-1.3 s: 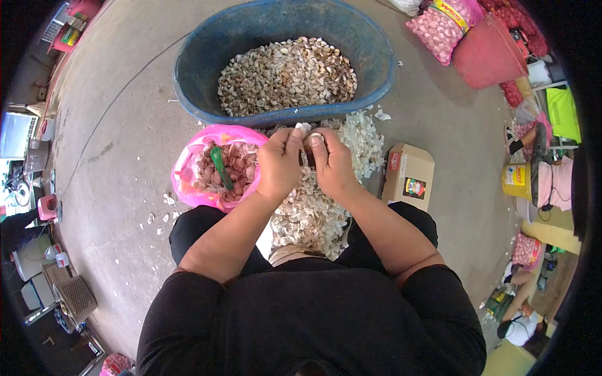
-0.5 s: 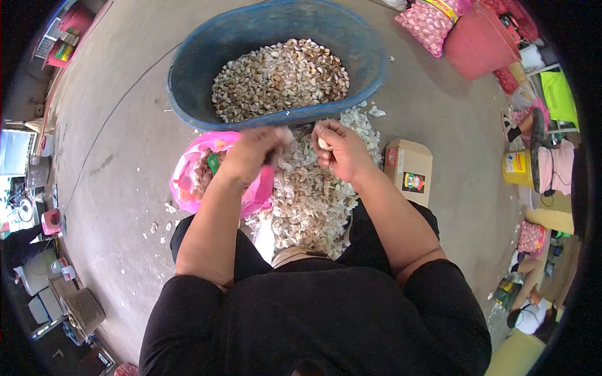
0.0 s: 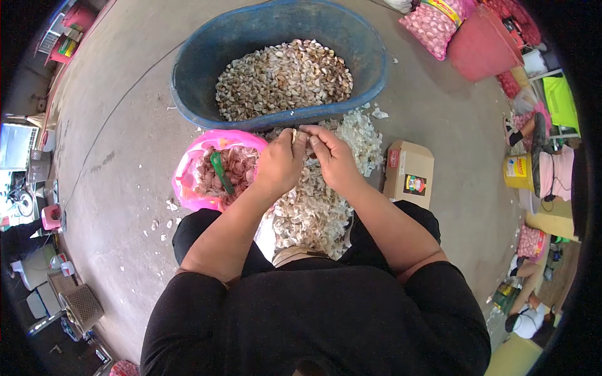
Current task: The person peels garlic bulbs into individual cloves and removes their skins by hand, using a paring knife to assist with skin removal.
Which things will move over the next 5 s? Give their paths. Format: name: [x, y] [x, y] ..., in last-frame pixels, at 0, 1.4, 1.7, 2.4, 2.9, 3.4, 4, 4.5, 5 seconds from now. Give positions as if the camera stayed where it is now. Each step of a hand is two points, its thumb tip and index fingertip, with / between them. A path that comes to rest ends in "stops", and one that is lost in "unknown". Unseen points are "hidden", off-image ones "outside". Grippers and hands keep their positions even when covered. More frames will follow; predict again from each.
green paring knife: [221, 172] [221, 172] [221, 172] [221, 172] [221, 172] [221, 172] [221, 172] [221, 172] [237, 172]
cluster of garlic cloves: [299, 138] [311, 161] [304, 165] [240, 85] hidden hidden hidden hidden hidden
single garlic clove: hidden hidden hidden hidden hidden [228, 183] [211, 79] hidden hidden
left hand: [304, 139]/[293, 142] [310, 158]/[311, 164] [292, 163]/[285, 154] [159, 163]/[162, 160] [177, 179]/[178, 174] [225, 227]/[222, 217] [231, 225]/[226, 217] [213, 178]/[208, 177] [177, 165]/[192, 165]
right hand: [313, 138]/[306, 130] [309, 172]/[318, 163] [315, 160]/[309, 160] [241, 86]/[249, 78] [232, 196]/[238, 196] [225, 186]/[227, 184] [217, 128]/[216, 130] [219, 170]/[220, 168] [234, 177]/[233, 173]

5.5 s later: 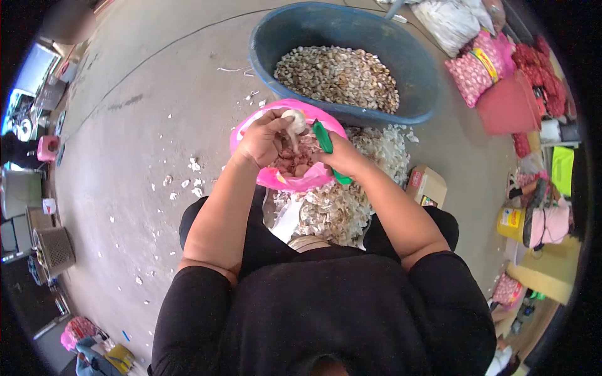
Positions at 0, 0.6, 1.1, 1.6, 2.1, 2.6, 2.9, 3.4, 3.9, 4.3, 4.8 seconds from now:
green paring knife: [330, 150] [381, 188] [394, 202] [401, 197] [366, 206] [318, 162] [291, 139] stops
whole garlic bulb: [293, 122] [361, 167] [357, 179] [382, 182] [357, 156] [340, 140] [367, 160] [377, 157] [387, 156] [372, 133] [369, 137]
left hand: [286, 112]/[294, 112] [359, 144]/[364, 155] [354, 151]/[366, 167] [380, 154]/[388, 165] [343, 136]/[351, 137] [330, 115]/[346, 129] [374, 144]/[364, 148] [392, 148]/[374, 149] [388, 136]/[393, 153] [371, 114]/[383, 129] [378, 128]/[369, 133]
right hand: [316, 155]/[321, 141] [389, 207]/[397, 200] [403, 238]/[409, 232] [418, 224]/[423, 224] [381, 223]/[383, 228] [366, 136]/[370, 151] [368, 179]/[375, 177] [376, 176]/[379, 176] [405, 163]/[408, 175] [427, 160]/[425, 174] [392, 149]/[396, 142]

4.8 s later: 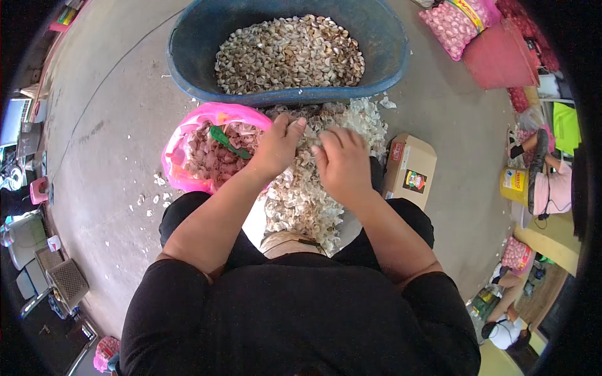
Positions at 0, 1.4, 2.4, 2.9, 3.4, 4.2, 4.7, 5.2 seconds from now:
whole garlic bulb: [294, 133] [318, 147] [318, 145] [325, 147] [324, 141] [318, 152] stops
left hand: [302, 120]/[296, 126] [309, 123]/[312, 137] [311, 121]/[310, 138] [315, 124]/[322, 138] [304, 117]/[319, 130] [314, 128]/[308, 129] [320, 128]/[316, 134] [315, 128]/[317, 136]
right hand: [322, 147]/[325, 137] [328, 132]/[326, 139] [327, 128]/[327, 138] [332, 128]/[329, 134] [336, 129]/[332, 128] [324, 133]/[321, 141] stops

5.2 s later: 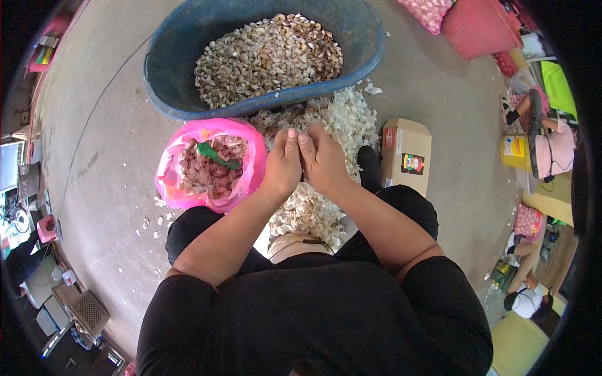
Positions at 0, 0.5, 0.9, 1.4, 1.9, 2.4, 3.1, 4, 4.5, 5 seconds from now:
whole garlic bulb: [300, 150] [298, 148] [298, 147] [310, 140] [290, 140] [293, 136] [294, 133] [304, 136] [291, 128] [289, 134]
left hand: [291, 131]/[297, 137] [288, 125]/[296, 135] [290, 131]/[297, 140] [284, 122]/[299, 132] [288, 145]/[286, 133] [294, 141]/[292, 133] [290, 130]/[296, 129] [299, 140]/[300, 129] [285, 132]/[290, 122] [283, 130]/[288, 124]
right hand: [299, 136]/[308, 139] [302, 134]/[306, 141] [301, 136]/[306, 143] [324, 115]/[311, 129] [309, 134]/[317, 138] [312, 133]/[313, 140] [301, 149]/[308, 157] [306, 143]/[306, 137] [317, 115]/[309, 111] [292, 156]/[294, 152]

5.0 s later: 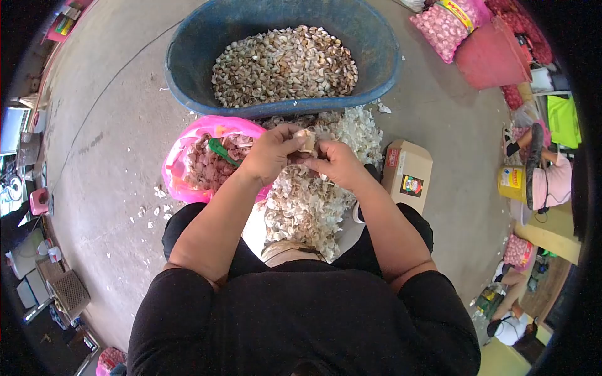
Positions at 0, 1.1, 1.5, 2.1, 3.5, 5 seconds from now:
whole garlic bulb: [306, 142] [266, 219] [266, 186] [275, 220] [285, 155] [282, 153]
left hand: [302, 137]/[306, 132] [258, 207]/[260, 205] [237, 188]/[246, 186] [262, 207]/[264, 185] [282, 153]/[289, 143] [281, 160]/[287, 160]
right hand: [306, 164]/[308, 159] [259, 214]/[262, 218] [296, 195]/[322, 179] [261, 195]/[264, 203] [284, 168]/[290, 143] [287, 156]/[292, 151]

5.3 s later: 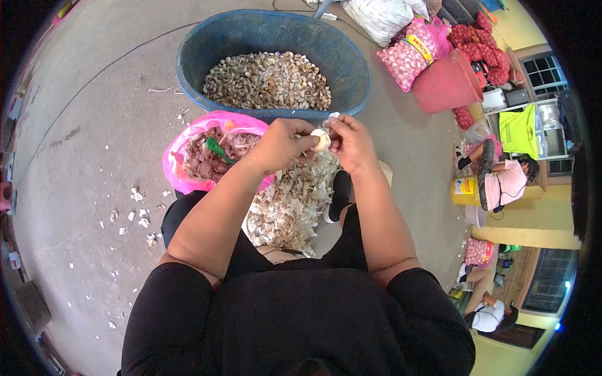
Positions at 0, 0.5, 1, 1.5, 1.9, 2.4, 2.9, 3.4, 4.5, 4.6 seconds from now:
whole garlic bulb: [320, 140] [315, 133] [311, 129] [296, 120] [312, 122] [304, 115] [307, 121] [302, 127] [313, 125] [312, 125]
left hand: [316, 141]/[318, 140] [317, 128]/[320, 129] [306, 123]/[312, 125] [295, 111]/[304, 116] [292, 107]/[300, 115] [305, 112]/[307, 115] [304, 113]/[311, 126] [295, 106]/[307, 117] [316, 129]/[320, 125] [316, 128]/[318, 126]
right hand: [328, 125]/[326, 126] [319, 125]/[326, 129] [314, 122]/[321, 127] [299, 117]/[310, 121] [324, 108]/[318, 111] [312, 118]/[317, 126] [311, 119]/[319, 128] [309, 127]/[315, 134] [320, 137]/[324, 126] [319, 137]/[326, 132]

